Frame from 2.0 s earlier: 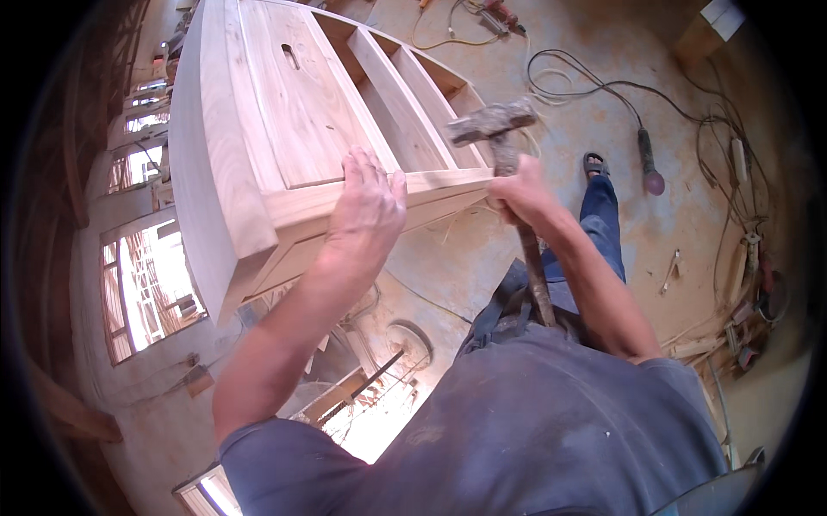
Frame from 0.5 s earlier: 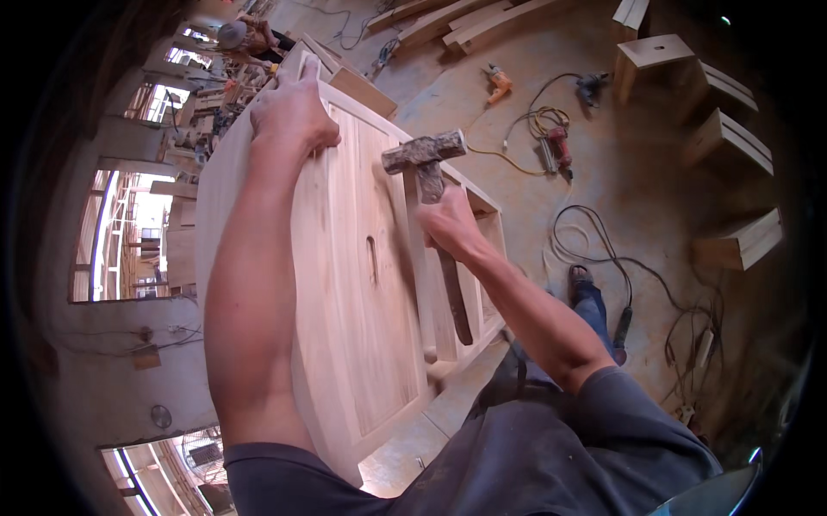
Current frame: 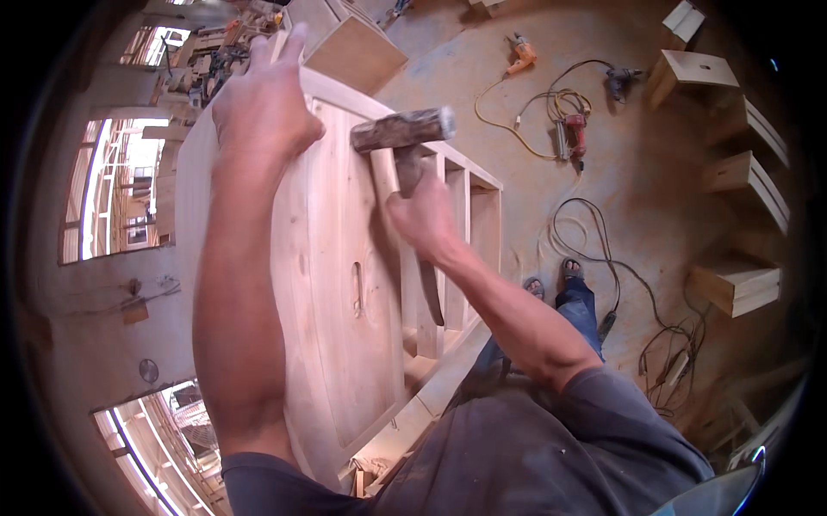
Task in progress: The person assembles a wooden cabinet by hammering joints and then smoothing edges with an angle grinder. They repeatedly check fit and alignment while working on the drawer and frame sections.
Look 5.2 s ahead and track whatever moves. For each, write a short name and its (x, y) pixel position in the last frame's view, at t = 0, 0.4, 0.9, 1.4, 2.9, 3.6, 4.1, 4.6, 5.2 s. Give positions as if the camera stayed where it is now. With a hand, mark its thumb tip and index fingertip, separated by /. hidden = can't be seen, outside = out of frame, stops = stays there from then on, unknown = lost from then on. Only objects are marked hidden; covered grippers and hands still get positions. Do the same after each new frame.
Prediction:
short sledgehammer with wooden handle: (410, 170) (411, 163) (534, 271) (669, 191) stops
wooden drawer with curved front and slot handle: (358, 284) (358, 284) (358, 284) (358, 284) (358, 284) (379, 298) (365, 292) (429, 317) (353, 305)
left hand: (307, 126)/(298, 29) (295, 113)/(300, 29) (287, 114)/(282, 36) (238, 255)/(220, 216) (234, 362)/(212, 334) (346, 426)/(338, 426) (351, 451)/(346, 432) (359, 449)/(357, 435) (345, 447)/(338, 424)
right hand: (407, 193)/(419, 173) (403, 187)/(414, 181) (545, 256)/(543, 260) (595, 200)/(591, 200) (340, 358)/(332, 316) (354, 299)/(360, 270) (366, 290)/(356, 280) (459, 295)/(435, 292) (345, 280)/(353, 264)

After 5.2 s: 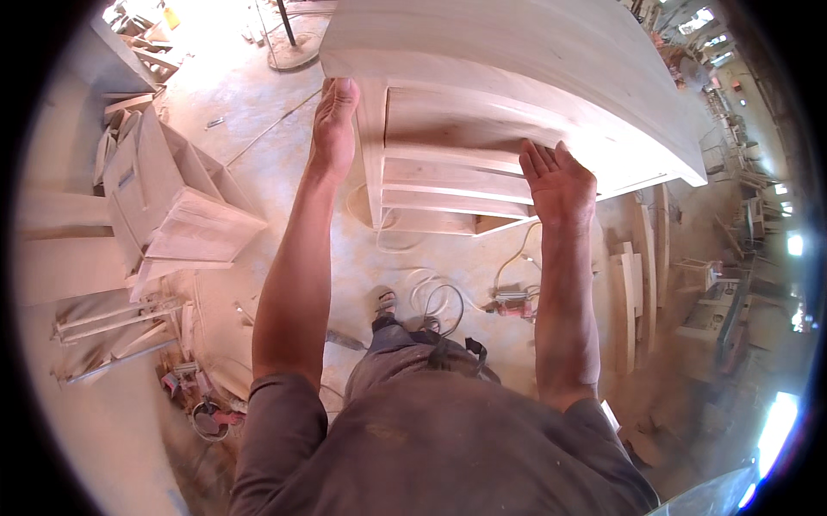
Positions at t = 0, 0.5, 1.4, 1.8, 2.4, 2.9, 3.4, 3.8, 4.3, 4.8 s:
wooden drawer with curved front and slot handle: (523, 135) (530, 136) (577, 180) (577, 180) (577, 180) (577, 180) (577, 180) (577, 180) (577, 180) (605, 175)
angle grinder with orange sanding disc: (342, 339) (342, 339) (342, 339) (342, 339) (342, 339) (342, 341) (441, 402) (501, 413) (529, 381) (490, 383)
left hand: (338, 78)/(351, 70) (238, 52)/(251, 26) (376, 411)/(372, 406) (379, 394)/(379, 392) (355, 357)/(354, 359) (348, 343)/(350, 343) (431, 402)/(433, 399) (452, 415)/(446, 409) (531, 229)/(520, 200) (598, 212)/(582, 169)
right hand: (561, 146)/(547, 143) (571, 154)/(552, 146) (470, 391)/(470, 382) (471, 415)/(471, 390) (467, 410)/(469, 376) (455, 404)/(465, 378) (444, 395)/(441, 390) (465, 393)/(452, 391) (490, 378)/(481, 374) (458, 377)/(449, 371)

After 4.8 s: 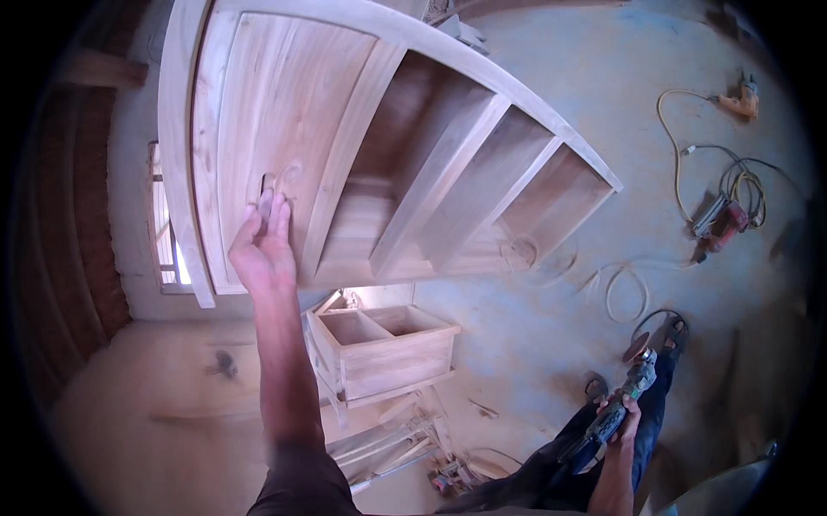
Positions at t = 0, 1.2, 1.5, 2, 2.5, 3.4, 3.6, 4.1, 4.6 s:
wooden drawer with curved front and slot handle: (277, 161) (326, 180) (330, 204) (334, 219) stops
angle grinder with orange sanding disc: (623, 402) (664, 485) (629, 500) (109, 255) (89, 301) (173, 261) (145, 250) (153, 246) (116, 208)
left hand: (255, 215)/(257, 205) (288, 215)/(300, 205) (298, 254)/(304, 241) (187, 157)/(305, 72) (129, 170)/(92, 186) (161, 245)/(185, 207) (165, 212)/(179, 182) (159, 218)/(169, 187) (140, 134)/(162, 83)
right hand: (627, 397)/(620, 392) (724, 393)/(713, 383) (743, 381)/(730, 376) (274, 288)/(406, 125) (107, 397)/(191, 315) (152, 289)/(204, 259) (141, 267)/(189, 254) (144, 264)/(194, 235) (112, 201)/(167, 160)

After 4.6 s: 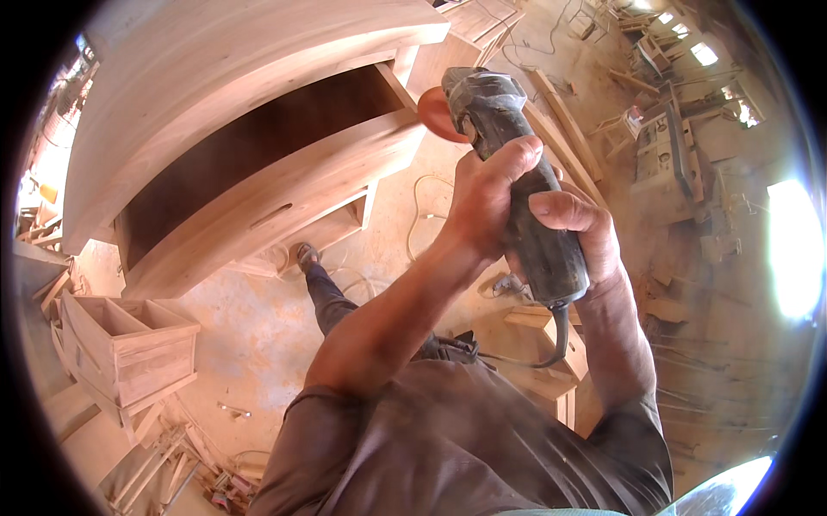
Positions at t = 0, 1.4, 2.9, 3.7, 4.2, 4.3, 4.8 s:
wooden drawer with curved front and slot handle: (269, 199) (269, 199) (269, 199) (269, 199) (262, 192) (261, 188) (243, 147)
angle grinder with orange sanding disc: (519, 181) (396, 207) (277, 281) (517, 186) (557, 238) (549, 246) (540, 250)
left hand: (520, 141)/(534, 148) (395, 170)/(430, 175) (239, 242)/(313, 218) (516, 143)/(532, 158) (218, 226)/(232, 219) (211, 223)/(228, 213) (195, 158)/(207, 153)
right hand: (541, 204)/(506, 191) (421, 243)/(400, 247) (277, 321)/(283, 295) (532, 197)/(498, 206) (569, 260)/(536, 240) (559, 266)/(528, 250) (550, 270)/(517, 270)

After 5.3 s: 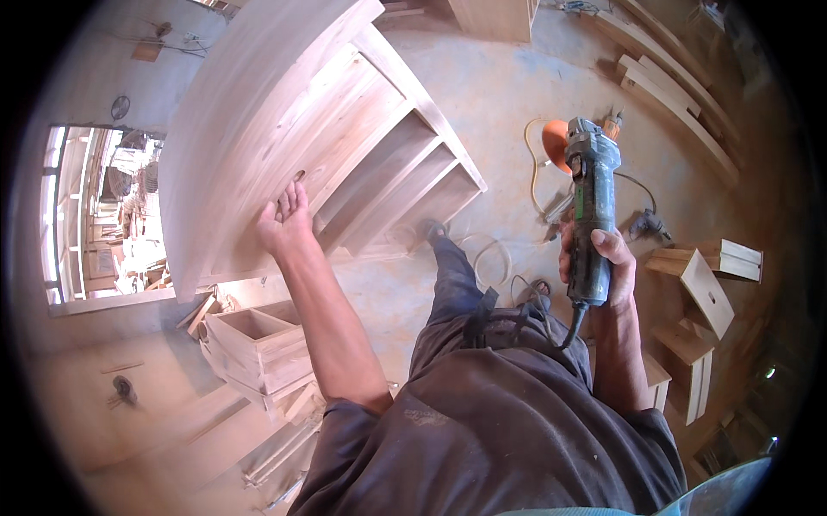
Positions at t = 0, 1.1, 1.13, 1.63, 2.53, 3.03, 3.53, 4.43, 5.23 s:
wooden drawer with curved front and slot handle: (300, 177) (324, 215) stops
angle grinder with orange sanding disc: (592, 209) (571, 196) (568, 189) (560, 177) (553, 172) (550, 181) (550, 178) (546, 172) (548, 160)
left hand: (266, 203)/(278, 195) (505, 209)/(524, 211) (531, 197)/(551, 205) (564, 151)/(572, 166) (539, 140)/(556, 156) (537, 149)/(556, 165) (537, 149)/(553, 165) (539, 144)/(552, 158) (540, 129)/(556, 146)
right hand: (601, 232)/(574, 229) (600, 208)/(554, 207) (602, 203)/(553, 205) (580, 189)/(558, 194) (573, 179)/(551, 200) (570, 190)/(546, 201) (570, 187)/(550, 199) (566, 179)/(549, 194) (581, 173)/(552, 192)

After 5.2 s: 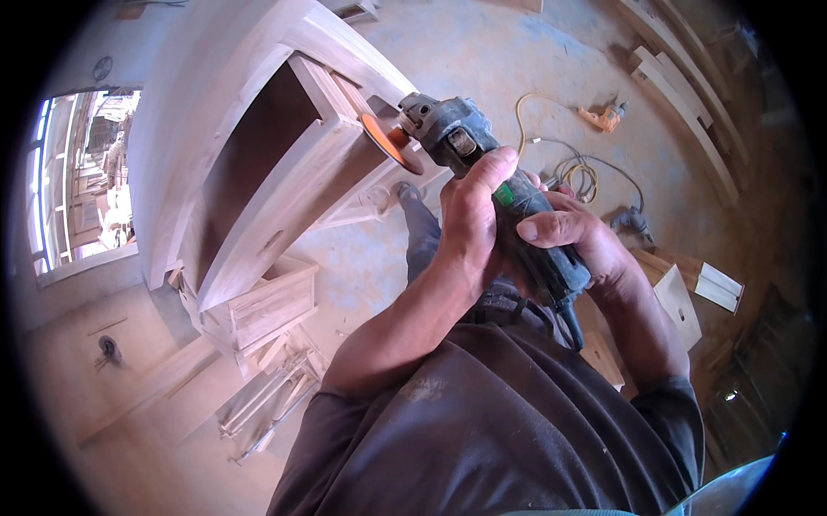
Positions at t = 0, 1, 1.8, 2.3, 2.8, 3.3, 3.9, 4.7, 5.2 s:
wooden drawer with curved front and slot handle: (269, 206) (269, 206) (269, 206) (268, 185) (259, 152) (259, 154) (250, 160) (254, 153) (254, 153)
angle grinder with orange sanding disc: (501, 191) (510, 190) (562, 185) (574, 209) (560, 245) (571, 255) (566, 258) (359, 310) (319, 342)
left hand: (500, 152)/(520, 167) (507, 155)/(522, 170) (281, 242)/(291, 229) (231, 216)/(242, 205) (221, 174)/(227, 169) (224, 176)/(236, 166) (246, 177)/(249, 170) (368, 308)/(383, 303) (315, 336)/(321, 331)
right hand: (529, 225)/(500, 226) (526, 213)/(506, 210) (579, 204)/(555, 212) (591, 230)/(566, 226) (573, 262)/(552, 268) (582, 276)/(560, 272) (579, 278)/(560, 286) (363, 348)/(371, 322) (277, 157)/(292, 137)

